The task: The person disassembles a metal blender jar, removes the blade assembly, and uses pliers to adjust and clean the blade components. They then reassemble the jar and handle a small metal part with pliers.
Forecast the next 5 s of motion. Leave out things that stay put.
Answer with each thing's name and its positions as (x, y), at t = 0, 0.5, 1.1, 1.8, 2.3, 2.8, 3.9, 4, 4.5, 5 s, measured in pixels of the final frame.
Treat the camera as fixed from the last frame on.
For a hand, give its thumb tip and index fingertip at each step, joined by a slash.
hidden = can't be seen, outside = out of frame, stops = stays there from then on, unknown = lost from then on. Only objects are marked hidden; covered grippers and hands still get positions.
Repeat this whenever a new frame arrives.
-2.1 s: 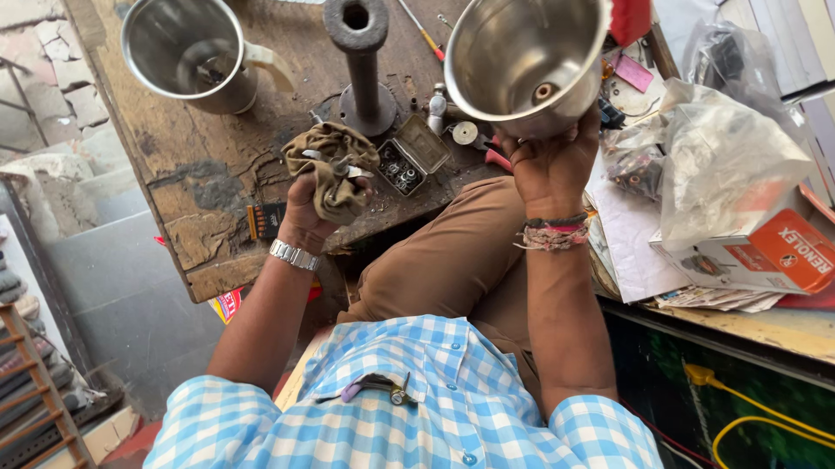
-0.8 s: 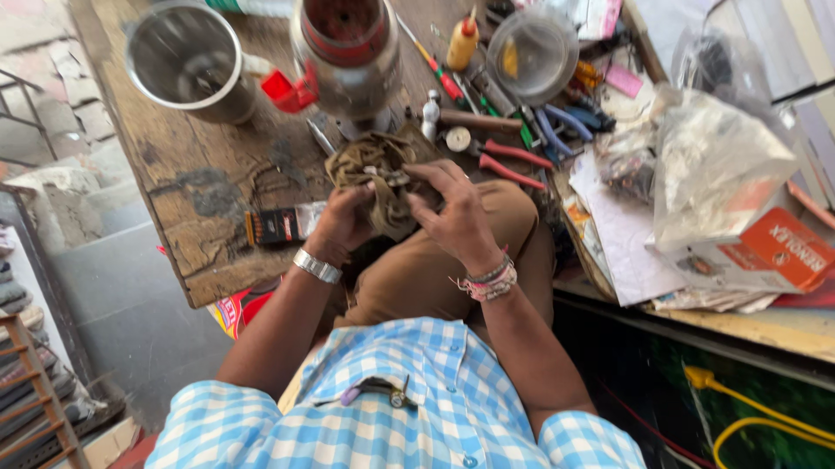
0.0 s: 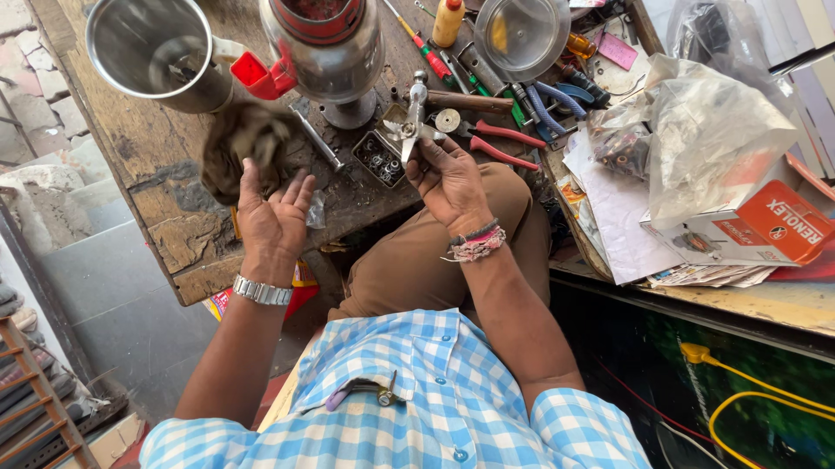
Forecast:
olive-brown cloth rag: (250, 150) (228, 152) stops
metal blender blade: (407, 133) (389, 152) (402, 165) (388, 145) (387, 141) (375, 140) (364, 135) (366, 134) (365, 146) (378, 145)
left hand: (255, 164)/(267, 170) (388, 170)/(391, 158) (390, 161)/(394, 147) (386, 157)/(379, 143) (385, 154)/(381, 144) (368, 154)/(376, 152) (349, 138)/(360, 144) (351, 138)/(361, 143) (352, 148)/(361, 152) (363, 145)/(374, 150)
right hand: (430, 141)/(422, 132) (409, 162)/(401, 153) (404, 171)/(405, 159) (407, 166)/(405, 152) (403, 165)/(403, 152) (429, 158)/(439, 142) (501, 154)/(512, 156) (493, 164)/(500, 162) (504, 165)/(484, 157) (512, 184)/(488, 148)

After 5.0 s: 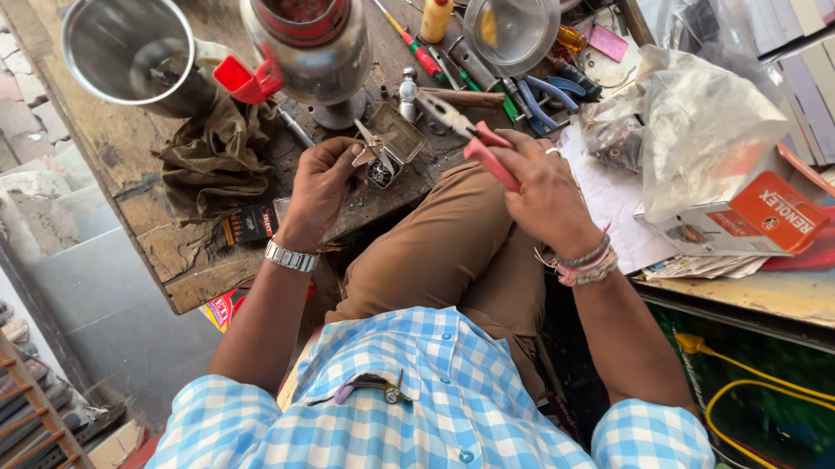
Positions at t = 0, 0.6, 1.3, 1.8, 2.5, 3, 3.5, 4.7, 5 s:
olive-brown cloth rag: (217, 158) (217, 158) (217, 158) (213, 144) (300, 165) (369, 142) (361, 122) (376, 164) (376, 137)
metal blender blade: (372, 147) (373, 148) (374, 148) (388, 139) (390, 140) hidden hidden hidden hidden
red-handled pliers: (475, 138) (447, 171) (446, 171) (455, 168) (454, 176) (417, 196) (406, 215) (425, 177) (410, 222)
left hand: (356, 147)/(367, 152) (360, 149)/(370, 152) (363, 149)/(371, 163) (301, 163)/(264, 134) (263, 149)/(259, 125) (337, 123)/(341, 107) (356, 137)/(352, 127) (343, 110)/(358, 110) (361, 152)/(350, 142)
right hand: (508, 183)/(483, 147) (494, 207)/(462, 173) (490, 206)/(458, 177) (482, 197)/(460, 173) (480, 209)/(459, 182) (441, 223)/(438, 199) (418, 263)/(401, 224) (458, 201)/(452, 181) (430, 268)/(405, 246)

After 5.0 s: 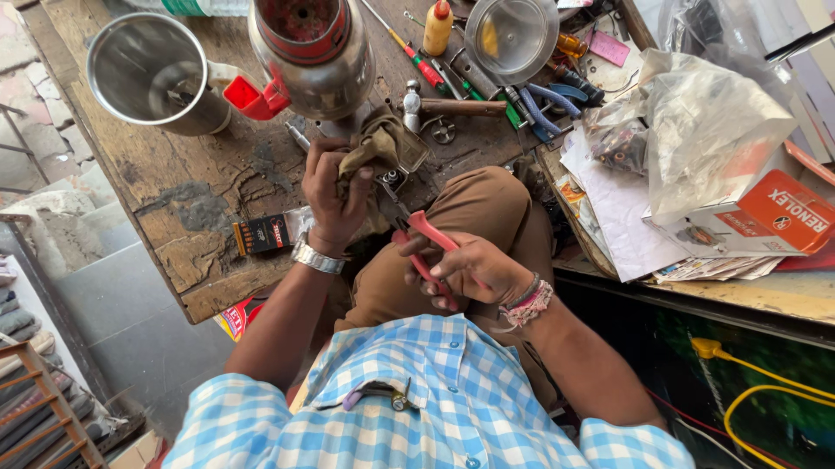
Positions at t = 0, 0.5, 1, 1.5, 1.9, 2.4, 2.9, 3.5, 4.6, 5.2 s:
olive-brown cloth rag: (378, 150) (283, 179) (264, 168) stops
metal blender blade: hidden (350, 164) (370, 156) (366, 158) (350, 150) (353, 144) (352, 147) (341, 142) (356, 149) (355, 157)
red-handled pliers: (412, 232) (407, 201) (419, 211) (414, 223) (419, 190) (412, 183) (407, 190) (415, 187) (413, 199) (406, 200)
left hand: (363, 165)/(354, 156) (285, 158)/(262, 153) (358, 163)/(364, 145) (346, 139)/(358, 135) (321, 129)/(341, 130) (331, 122)/(343, 132) (333, 124)/(349, 129) (314, 127)/(335, 127) (338, 130)/(349, 134) (331, 134)/(349, 141)
right hand: (434, 276)/(410, 256) (434, 237)/(408, 210) (439, 253)/(421, 217) (438, 258)/(407, 241) (451, 228)/(432, 193) (440, 216)/(425, 184) (431, 232)/(419, 202) (445, 236)/(430, 199) (436, 238)/(408, 204) (437, 246)/(416, 208)

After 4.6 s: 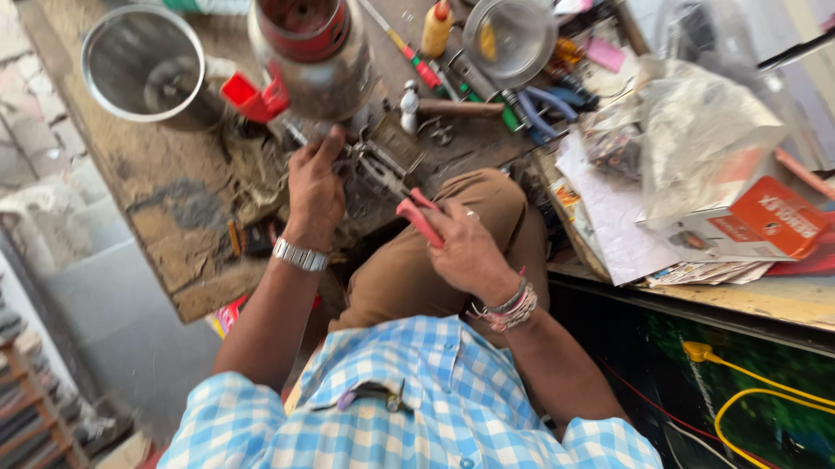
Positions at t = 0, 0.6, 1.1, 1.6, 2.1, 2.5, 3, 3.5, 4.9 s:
metal blender blade: (352, 149) (351, 157) (350, 159) (354, 166) (366, 164) (371, 170) (387, 173) (402, 166) (407, 148)
red-handled pliers: (408, 199) (401, 201) (396, 224) (403, 214) (413, 221) (428, 209) (450, 196) (463, 170) (461, 154)
left hand: (334, 129)/(345, 134) (328, 133)/(345, 141) (325, 131)/(347, 142) (338, 142)/(349, 147) (345, 142)/(358, 147) (362, 146)/(355, 170) (381, 147)/(373, 171) (391, 142)/(378, 169) (394, 137)/(393, 159)
right hand: (431, 239)/(403, 205) (432, 247)/(411, 209) (426, 264)/(399, 247) (427, 261)/(405, 221) (426, 269)/(410, 234) (460, 249)/(434, 210) (485, 225)/(449, 201) (490, 190)/(481, 175) (468, 181)/(486, 157)

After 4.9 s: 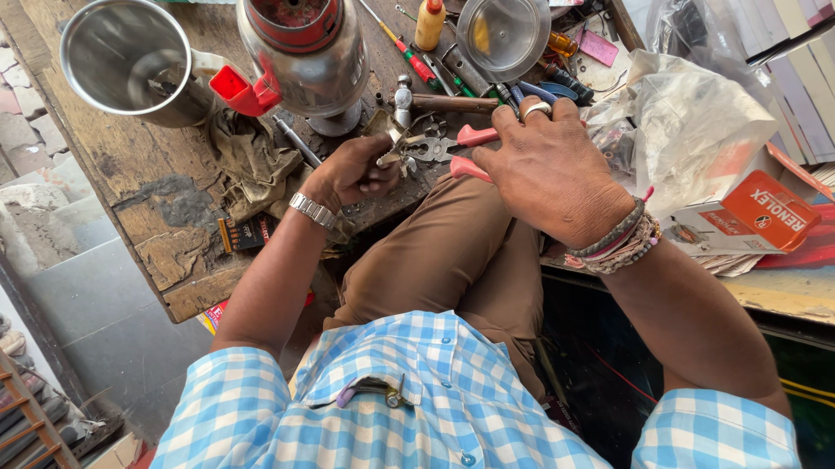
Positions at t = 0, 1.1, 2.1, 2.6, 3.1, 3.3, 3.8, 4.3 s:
metal blender blade: (402, 143) (402, 138) (393, 152) (404, 150) (441, 119) stops
red-handled pliers: (457, 150) (477, 147) (465, 86) (457, 89) stops
small metal shaft bolt: hidden hidden hidden hidden (402, 153) (405, 150) (405, 149) (318, 147)
left hand: (388, 133)/(388, 155) (387, 140)/(391, 150) (380, 158)/(390, 158) (389, 155)/(399, 155) (394, 157)/(398, 163) (395, 159)/(400, 160) (397, 160)/(400, 155) (318, 154)/(315, 146)
right hand: (465, 177)/(482, 152) (494, 169)/(511, 155) (481, 124)/(483, 98) (424, 155)/(425, 139) (456, 135)/(459, 130) stops

